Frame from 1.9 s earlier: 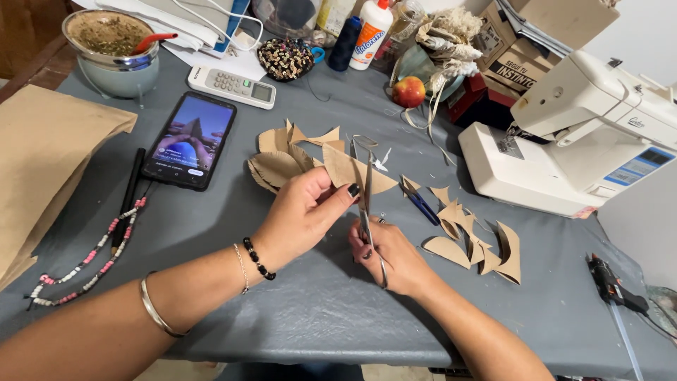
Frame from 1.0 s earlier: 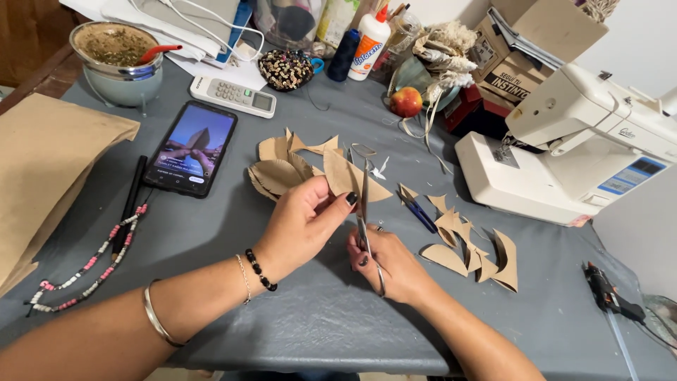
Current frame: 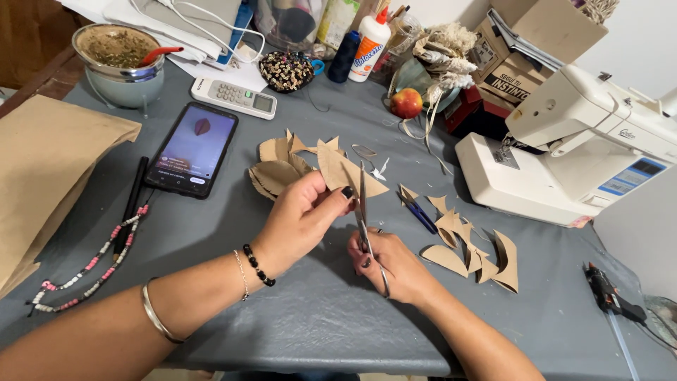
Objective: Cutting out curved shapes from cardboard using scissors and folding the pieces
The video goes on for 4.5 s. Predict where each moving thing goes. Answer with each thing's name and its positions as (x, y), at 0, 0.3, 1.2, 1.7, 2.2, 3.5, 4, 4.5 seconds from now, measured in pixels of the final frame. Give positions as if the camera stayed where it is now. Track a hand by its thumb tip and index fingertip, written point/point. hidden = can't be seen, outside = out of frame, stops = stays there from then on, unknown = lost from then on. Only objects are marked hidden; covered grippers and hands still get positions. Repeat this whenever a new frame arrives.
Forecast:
left hand: (361, 184)/(358, 202) (363, 188)/(356, 203) (356, 186)/(353, 207) (349, 194)/(343, 215) (353, 189)/(350, 209) (359, 192)/(358, 205) stops

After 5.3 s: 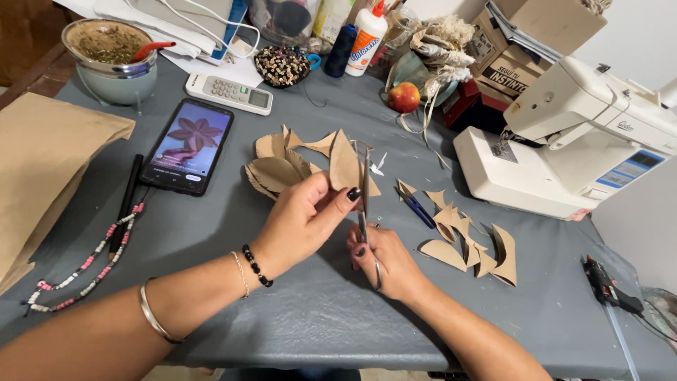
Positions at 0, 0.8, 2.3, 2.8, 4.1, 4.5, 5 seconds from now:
folded petal-shaped cardboard piece: (348, 169) (343, 171) (341, 172) (334, 168) (333, 163) (329, 161) (339, 173)
left hand: (357, 186)/(349, 207) (358, 186)/(355, 204) (353, 190)/(350, 202) (352, 187)/(354, 194) (349, 187)/(351, 190) (349, 181)/(349, 188) (350, 195)/(354, 192)

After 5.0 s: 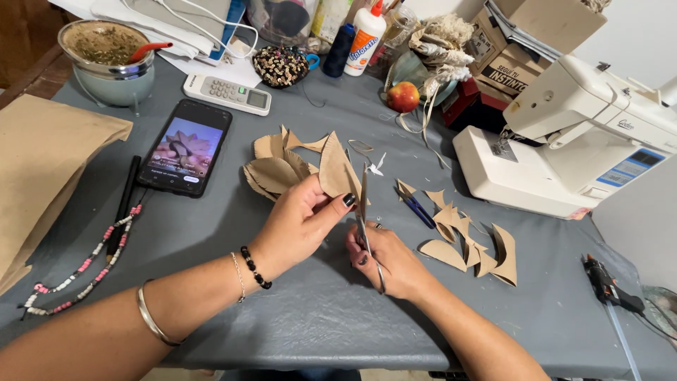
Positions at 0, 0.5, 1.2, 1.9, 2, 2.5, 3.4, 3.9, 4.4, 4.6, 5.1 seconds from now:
folded petal-shaped cardboard piece: (338, 173) (335, 167) (330, 168) (331, 169) (332, 171) (333, 168) (332, 170) (327, 163) (329, 164) (331, 169) (325, 162)
left hand: (349, 194)/(354, 191) (355, 188)/(355, 189) (348, 186)/(348, 196) (355, 190)/(356, 203) (353, 194)/(354, 206) (352, 190)/(353, 201) (357, 191)/(355, 204) (356, 183)/(359, 197) stops
right hand: (355, 253)/(355, 258) (348, 244)/(354, 263) (345, 244)/(351, 264) (353, 252)/(353, 262) (353, 253)/(353, 260) (347, 246)/(351, 260) (351, 248)/(356, 258) stops

